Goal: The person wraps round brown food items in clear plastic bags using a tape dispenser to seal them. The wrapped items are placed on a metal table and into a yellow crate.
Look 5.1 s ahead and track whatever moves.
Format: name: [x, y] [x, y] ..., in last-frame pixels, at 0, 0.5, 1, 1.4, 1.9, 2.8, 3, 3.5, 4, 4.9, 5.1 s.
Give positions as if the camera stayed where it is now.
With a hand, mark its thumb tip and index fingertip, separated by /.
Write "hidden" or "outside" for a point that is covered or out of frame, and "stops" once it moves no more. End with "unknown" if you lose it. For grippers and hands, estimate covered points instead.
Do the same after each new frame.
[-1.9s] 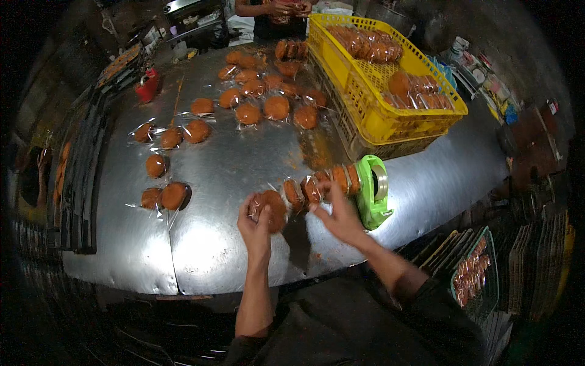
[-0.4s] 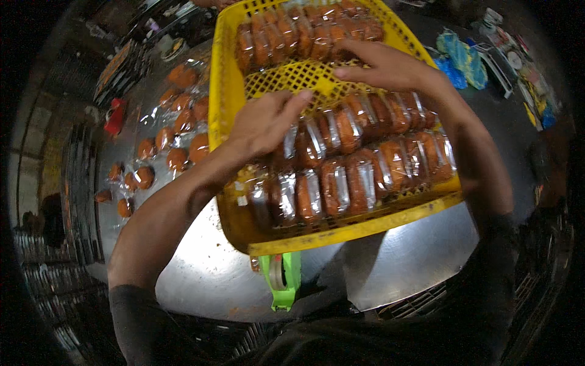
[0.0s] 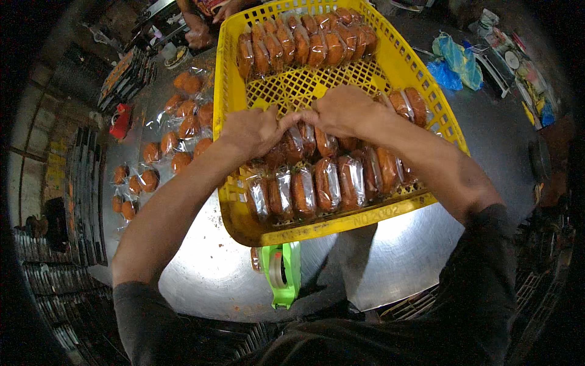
round brown bun in clear bag: [141, 244] [141, 244] [142, 236] [155, 228] [236, 264] [250, 301] [251, 312] [229, 309] [222, 312] [223, 307] [228, 306]
round brown bun in clear bag: [126, 247] [126, 247] [126, 247] [126, 247] [182, 256] [191, 260] stops
round brown bun in clear bag: [129, 210] [129, 210] [129, 210] [130, 210] [202, 229] [198, 237] stops
row of bagged brown buns: [309, 139] [286, 141] hidden hidden hidden hidden hidden hidden hidden hidden hidden
left hand: [298, 115]/[268, 112] [269, 98]/[245, 76] [159, 232]/[142, 231] [139, 210]/[125, 204] [216, 247]/[202, 230] [188, 333]/[193, 331] [192, 322]/[196, 320] [189, 322]/[194, 319] [198, 326]/[190, 315] [198, 307]/[197, 313] [197, 304]/[190, 309]
right hand: [299, 123]/[329, 116] [440, 136]/[443, 116] [325, 273]/[328, 263] [264, 271]/[260, 257] [227, 294]/[214, 274] [245, 350]/[248, 345] [234, 356]/[235, 351] [195, 334]/[188, 326] [213, 319]/[208, 320] [211, 312]/[214, 311] [257, 302]/[264, 294]

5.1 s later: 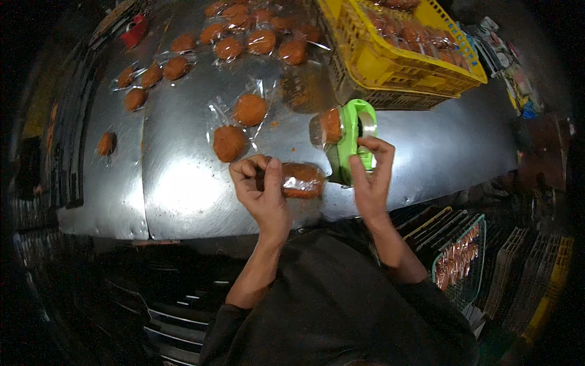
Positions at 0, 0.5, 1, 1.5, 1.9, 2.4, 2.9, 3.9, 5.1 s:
round brown bun in clear bag: [300, 180] [308, 175] [311, 193] [318, 128] stops
round brown bun in clear bag: [229, 144] [229, 144] [229, 144] [229, 142] [298, 160] [286, 185] [300, 214] [285, 205] [319, 185]
left hand: [275, 160]/[257, 174] [293, 153]/[280, 156] [298, 159]/[283, 160] [291, 126]/[253, 118] [268, 154]/[231, 133] [257, 159]/[271, 155] [275, 174]/[282, 180] [278, 181]/[250, 149] [307, 160]/[303, 154]
right hand: [353, 158]/[366, 143] [371, 184]/[370, 192] [309, 175]/[309, 163] [365, 144]/[374, 127] [300, 169]/[310, 146] [297, 183]/[307, 165] [351, 178]/[345, 174] [299, 184]/[292, 175] [322, 168]/[342, 133]

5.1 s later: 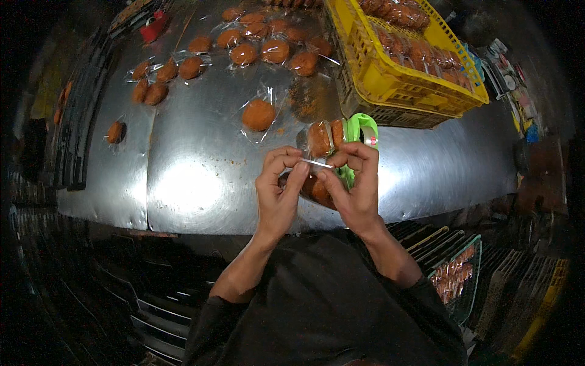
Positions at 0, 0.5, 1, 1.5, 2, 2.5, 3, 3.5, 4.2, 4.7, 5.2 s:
round brown bun in clear bag: [316, 188] [306, 211] [303, 195] [310, 204] [303, 187] [304, 137] stops
round brown bun in clear bag: [259, 114] [259, 114] [259, 114] [259, 114] [259, 114] [259, 114] [299, 152] [295, 184] [303, 212] [275, 231] [262, 214]
left hand: [307, 166]/[304, 160] [301, 183]/[289, 166] [303, 170]/[293, 173] [301, 179]/[289, 176] [300, 166]/[285, 168] [302, 133]/[289, 126] [283, 154]/[281, 124] [257, 156]/[247, 136] [257, 187]/[272, 188] [253, 207]/[230, 186] [254, 193]/[255, 186]
right hand: [321, 174]/[342, 143] [314, 189]/[315, 179] [322, 183]/[331, 180] [369, 159]/[372, 166] [311, 173]/[320, 158] [350, 140]/[354, 134] [306, 154]/[327, 127] [296, 197]/[304, 153] [359, 186]/[354, 186] [326, 191]/[317, 189] [267, 206]/[267, 189]

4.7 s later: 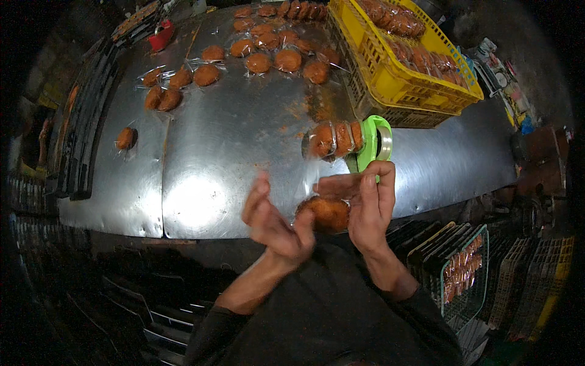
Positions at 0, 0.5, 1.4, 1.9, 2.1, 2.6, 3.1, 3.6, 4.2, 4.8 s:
round brown bun in clear bag: [324, 214] [302, 204] [342, 161] [338, 180] [330, 182] [335, 183] [312, 138] [306, 140] stops
round brown bun in clear bag: [316, 71] [316, 71] [316, 71] [316, 71] [316, 71] [316, 71] [316, 71] [301, 79] [328, 171] [340, 192]
left hand: [300, 194]/[279, 173] [297, 183]/[296, 177] [332, 155]/[330, 166] [323, 163]/[309, 166] [317, 162]/[305, 166] [331, 166]/[317, 166] [312, 139]/[303, 137] [269, 119]/[274, 123] [288, 157]/[293, 159] [309, 166]/[317, 170]
right hand: [368, 173]/[358, 173] [305, 197]/[304, 181] [345, 162]/[352, 159] [381, 161]/[384, 167] [389, 186]/[389, 194] [337, 172]/[340, 164] [326, 91]/[331, 85] [299, 89]/[299, 81] [366, 148]/[362, 151] [347, 203]/[356, 178]

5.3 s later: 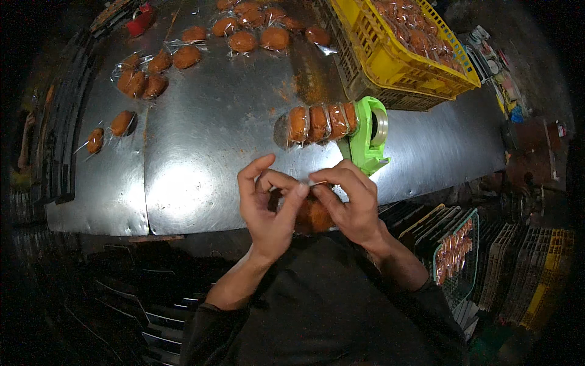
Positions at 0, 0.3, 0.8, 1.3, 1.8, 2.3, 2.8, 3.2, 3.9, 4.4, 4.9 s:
round brown bun in clear bag: [311, 212] [309, 200] [330, 167] [333, 173] [315, 162] [279, 126] stops
round brown bun in clear bag: [274, 38] [274, 38] [274, 38] [274, 38] [274, 38] [274, 38] [251, 75] [309, 131] [340, 193] [289, 178] [310, 151]
left hand: [301, 187]/[274, 157] [301, 180]/[276, 153] [299, 153]/[285, 158] [314, 150]/[299, 147] [299, 138]/[281, 127] [269, 123]/[257, 125] [222, 111]/[227, 111] [277, 127]/[277, 131] [317, 167]/[314, 156] [281, 156]/[275, 144] [293, 140]/[287, 148]
right hand: [316, 187]/[317, 178] [313, 189]/[316, 181] [373, 146]/[384, 134] [373, 174]/[373, 179] [317, 156]/[314, 144] [288, 48]/[296, 53] [248, 88]/[267, 57] [318, 144]/[331, 136] [367, 168]/[367, 144] [291, 164]/[292, 148] [314, 137]/[323, 134]

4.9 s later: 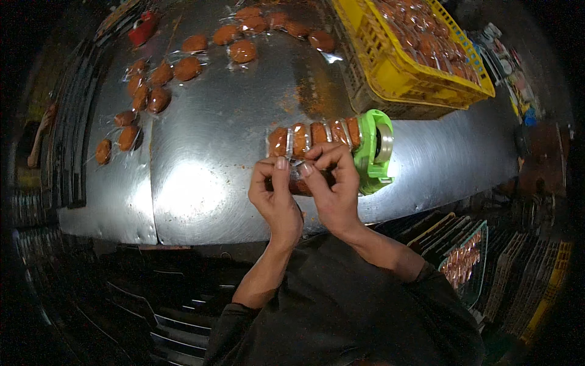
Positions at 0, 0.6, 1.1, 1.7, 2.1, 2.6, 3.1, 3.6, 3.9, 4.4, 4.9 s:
round brown bun in clear bag: [302, 181] [322, 186] [315, 201] [260, 147] stops
round brown bun in clear bag: [242, 51] [242, 51] [242, 51] [242, 51] [230, 61] [240, 146] [320, 207] [311, 228] [292, 217] [277, 216] [298, 189]
left hand: [287, 165]/[280, 173] [304, 162]/[291, 162] [307, 174]/[291, 171] [294, 156]/[257, 138] [195, 140]/[194, 138] [222, 146]/[223, 143] [264, 167]/[271, 172] [271, 222]/[223, 210] [270, 181]/[279, 184] [275, 192]/[246, 165] [276, 172]/[261, 183]
right hand: [307, 165]/[316, 162] [385, 189]/[385, 196] [315, 188]/[312, 172] [284, 91]/[288, 88] [223, 69]/[231, 54] [249, 137]/[249, 125] [354, 164]/[349, 161] [351, 183]/[336, 181] [304, 212]/[311, 190] [287, 187]/[280, 176] [331, 165]/[336, 148]

